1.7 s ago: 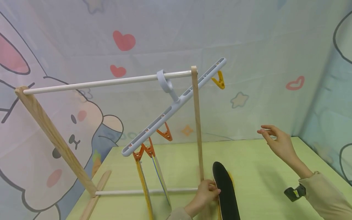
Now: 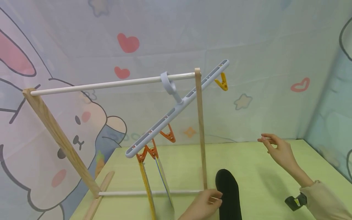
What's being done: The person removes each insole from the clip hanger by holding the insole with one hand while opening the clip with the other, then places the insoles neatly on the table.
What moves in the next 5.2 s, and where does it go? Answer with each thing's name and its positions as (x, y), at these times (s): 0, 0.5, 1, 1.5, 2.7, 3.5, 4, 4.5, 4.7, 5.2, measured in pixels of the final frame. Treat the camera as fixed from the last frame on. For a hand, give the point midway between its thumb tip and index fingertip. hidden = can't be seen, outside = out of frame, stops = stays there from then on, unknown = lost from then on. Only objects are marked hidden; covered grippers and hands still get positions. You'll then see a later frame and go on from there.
left hand: (218, 193) (197, 181) (179, 166) (165, 162) (114, 156) (123, 150) (134, 150) (138, 150) (139, 151) (141, 156)
right hand: (254, 135) (255, 136) (252, 138) (248, 138) (235, 138) (221, 142) (206, 148) (190, 148) (182, 147) (161, 149)

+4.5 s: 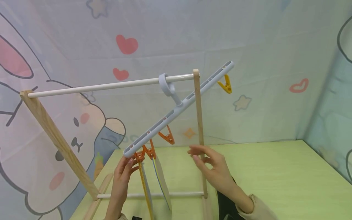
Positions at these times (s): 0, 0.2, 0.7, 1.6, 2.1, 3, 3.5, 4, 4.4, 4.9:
yellow insole: (146, 189) (146, 189) (146, 189) (148, 193) (149, 194) (150, 197) (155, 201) (152, 199) stops
left hand: (136, 152) (138, 153) (140, 158) (141, 163) (141, 164) (144, 167) (146, 170) (145, 172) stops
right hand: (189, 150) (181, 149) (160, 151) (146, 156) (145, 159) (142, 159) (143, 152) (145, 148) (145, 149) (146, 152)

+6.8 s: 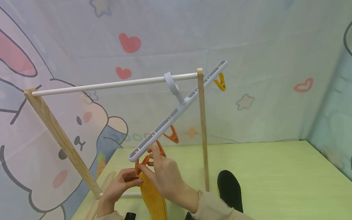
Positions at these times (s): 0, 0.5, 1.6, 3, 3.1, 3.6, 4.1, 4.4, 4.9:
yellow insole: (154, 199) (153, 197) (154, 199) (174, 194) (179, 193) (201, 188) (214, 188) (225, 188) (231, 188)
left hand: (144, 172) (142, 174) (144, 176) (158, 168) (163, 166) (186, 159) (200, 157) (211, 157) (218, 158)
right hand: (144, 156) (148, 157) (167, 160) (226, 142) (229, 141) (242, 140) (257, 136) (262, 135) (262, 136)

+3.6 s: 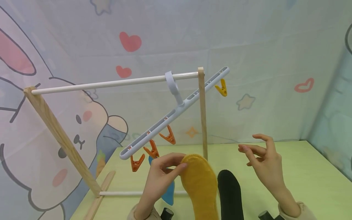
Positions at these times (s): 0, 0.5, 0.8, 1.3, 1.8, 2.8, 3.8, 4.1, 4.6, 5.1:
yellow insole: (201, 188) (214, 188) (225, 188) (231, 188) (231, 187) (230, 186) (229, 188) (228, 188) stops
left hand: (186, 158) (200, 157) (211, 157) (219, 158) (221, 156) (223, 160) (221, 164) (219, 165) (220, 167) (219, 170)
right hand: (242, 140) (258, 136) (263, 135) (263, 136) stops

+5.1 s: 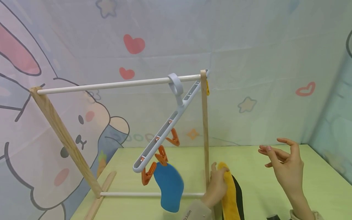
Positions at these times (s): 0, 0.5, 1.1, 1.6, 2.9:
left hand: (221, 172) (221, 174) (222, 178) (224, 178) (225, 165)

